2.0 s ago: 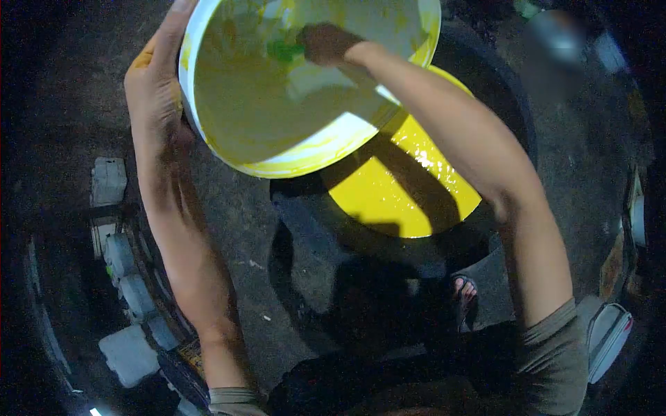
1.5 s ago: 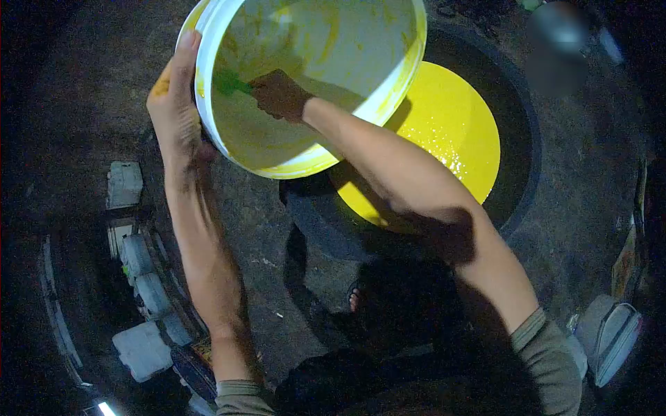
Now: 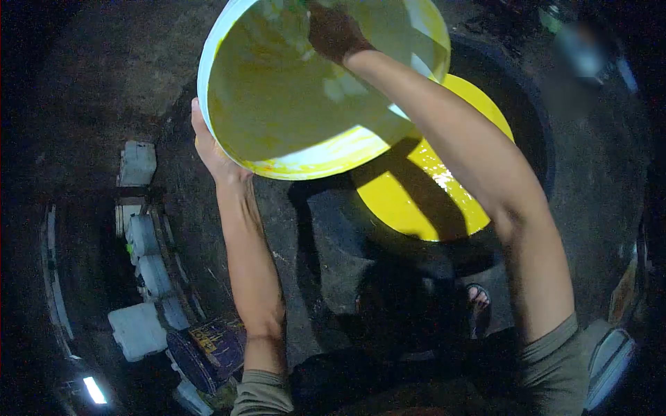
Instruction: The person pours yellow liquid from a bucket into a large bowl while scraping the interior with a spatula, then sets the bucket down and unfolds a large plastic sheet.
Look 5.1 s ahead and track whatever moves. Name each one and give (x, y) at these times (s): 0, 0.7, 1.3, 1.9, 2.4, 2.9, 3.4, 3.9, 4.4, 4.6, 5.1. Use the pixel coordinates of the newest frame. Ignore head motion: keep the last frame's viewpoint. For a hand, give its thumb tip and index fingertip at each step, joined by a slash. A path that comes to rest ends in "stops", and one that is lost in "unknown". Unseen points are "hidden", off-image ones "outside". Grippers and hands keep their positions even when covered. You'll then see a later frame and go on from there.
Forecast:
white bucket with yellow residue: (321, 75) (308, 73) (300, 69) (295, 74) (303, 82) (297, 88) (305, 84) (325, 80) (302, 82) (290, 88) (308, 82)
green spatula: hidden (293, 53) (268, 6) (280, 78) (281, 80) (296, 65) (266, 26) (266, 52) (299, 69) (310, 49) (267, 80)
left hand: (195, 108)/(217, 86) (191, 106)/(211, 87) (185, 94)/(216, 78) (193, 106)/(222, 91) (190, 119)/(215, 99) (194, 121)/(211, 100) (200, 113)/(215, 94) (205, 104)/(229, 86) (193, 108)/(218, 89) (186, 108)/(215, 91) (195, 109)/(224, 89)
right hand: (307, 28)/(308, 13) (301, 76)/(296, 63) (287, 34)/(286, 23) (298, 89)/(300, 90) (302, 84)/(305, 83) (315, 78)/(315, 81) (285, 49)/(283, 39) (277, 80)/(277, 74) (306, 81)/(306, 73) (321, 64)/(325, 64) (281, 88)/(286, 85)

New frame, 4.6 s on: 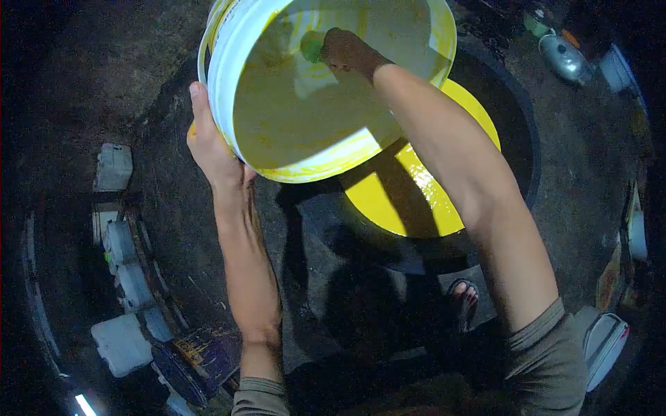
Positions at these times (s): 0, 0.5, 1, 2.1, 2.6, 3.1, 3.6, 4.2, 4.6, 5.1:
white bucket with yellow residue: (325, 78) (322, 81) (221, 84) (209, 244) (244, 245) (219, 255) stops
green spatula: (314, 46) (265, 75) (463, 94) (490, 200) (546, 222) (563, 391) (554, 390) (543, 398) stops
left hand: (198, 91)/(229, 76) (209, 92)/(240, 75) (152, 147)/(161, 127) (201, 304)/(204, 285) (230, 286)/(243, 266) (348, 207)/(275, 68) unknown
right hand: (325, 62)/(328, 62) (280, 83)/(285, 81) (518, 153)/(499, 124) (525, 242)/(518, 225) (545, 263)/(541, 246) (545, 400)/(549, 402) (537, 400)/(544, 404) unknown

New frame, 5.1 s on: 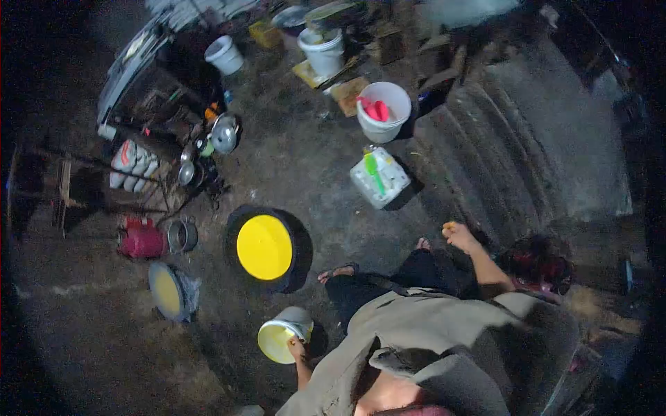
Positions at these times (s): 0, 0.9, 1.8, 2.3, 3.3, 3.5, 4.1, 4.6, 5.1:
clear plastic sheet with orange print: (466, 12) (466, 12) (466, 12) outside outside outside outside outside (543, 18)
left hand: (293, 332)/(294, 336) (344, 250)/(344, 254) (393, 172)/(388, 181) (404, 173)/(395, 184) outside outside outside outside outside
right hand: (443, 233)/(443, 230) (438, 87)/(432, 82) outside outside outside outside outside unknown

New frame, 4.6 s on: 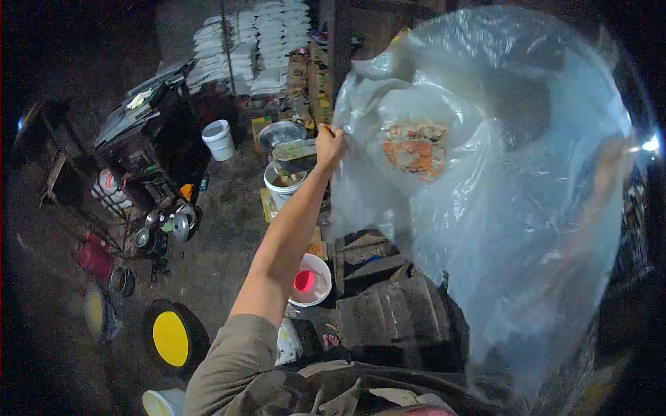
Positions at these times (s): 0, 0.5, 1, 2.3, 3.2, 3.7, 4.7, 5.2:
clear plastic sheet with orange print: (489, 187) (528, 235) (539, 324) (549, 345) (543, 336) (535, 335) (527, 310) (445, 384)
plain translucent plastic sheet: (364, 172) (380, 165) (421, 149) (412, 147) (393, 125) (408, 130) (411, 162) hidden
left hand: (341, 130)/(333, 130) (354, 119)/(353, 127) (353, 94)/(359, 99) (411, 97)/(394, 81) (362, 78)/(352, 78) (442, 94)/(446, 76) (440, 87)/(438, 75) (370, 391)/(387, 368)
right hand: (616, 161)/(621, 151) (603, 330)/(607, 324) (598, 344)/(603, 338) (606, 333)/(612, 328) (594, 322)/(600, 316) (593, 318)/(599, 311) (590, 316)/(596, 305) (563, 372)/(571, 346)

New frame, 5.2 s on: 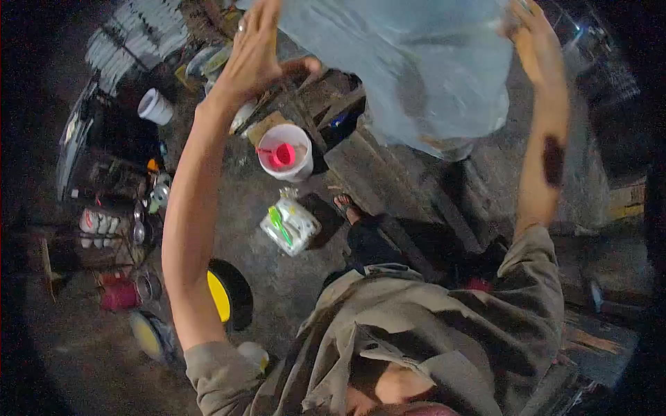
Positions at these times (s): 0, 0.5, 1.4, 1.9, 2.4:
clear plastic sheet with orange print: (416, 62) (399, 161) (474, 171) (479, 181) (355, 188)
left hand: (324, 58)/outside (156, 121)/(146, 99) (428, 235)/(422, 220) (331, 136)/(312, 125) (207, 178)/(201, 167)

